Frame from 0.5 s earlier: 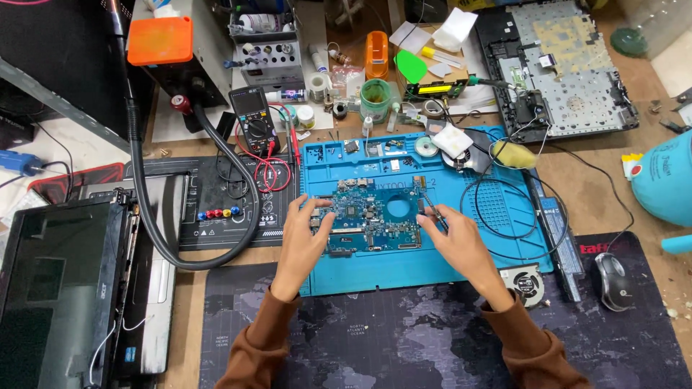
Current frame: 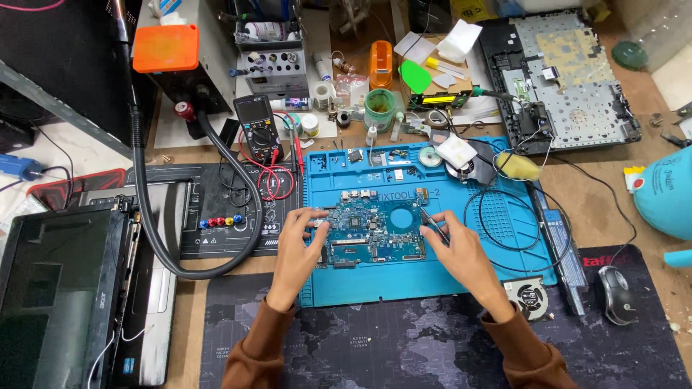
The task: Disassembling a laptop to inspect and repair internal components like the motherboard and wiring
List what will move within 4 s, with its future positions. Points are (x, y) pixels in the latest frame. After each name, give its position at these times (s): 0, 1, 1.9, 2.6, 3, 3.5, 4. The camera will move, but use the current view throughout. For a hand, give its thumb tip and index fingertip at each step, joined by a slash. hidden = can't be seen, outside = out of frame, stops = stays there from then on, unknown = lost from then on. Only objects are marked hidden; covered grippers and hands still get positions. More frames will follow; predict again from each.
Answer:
metal tweezers: (434, 225) (411, 228) (292, 77) hidden hidden hidden hidden
left hand: (326, 222)/(329, 213) (306, 199)/(316, 197) (298, 161)/(306, 157) (300, 161)/(307, 157) (304, 161)/(310, 157) (302, 163)/(310, 160) (304, 164)/(312, 162)
right hand: (424, 233)/(430, 227) (417, 221)/(399, 213) (283, 80)/(286, 75) (274, 63)/(269, 40) (296, 107)/(289, 76) (338, 145)/(339, 139) (392, 127)/(387, 117)

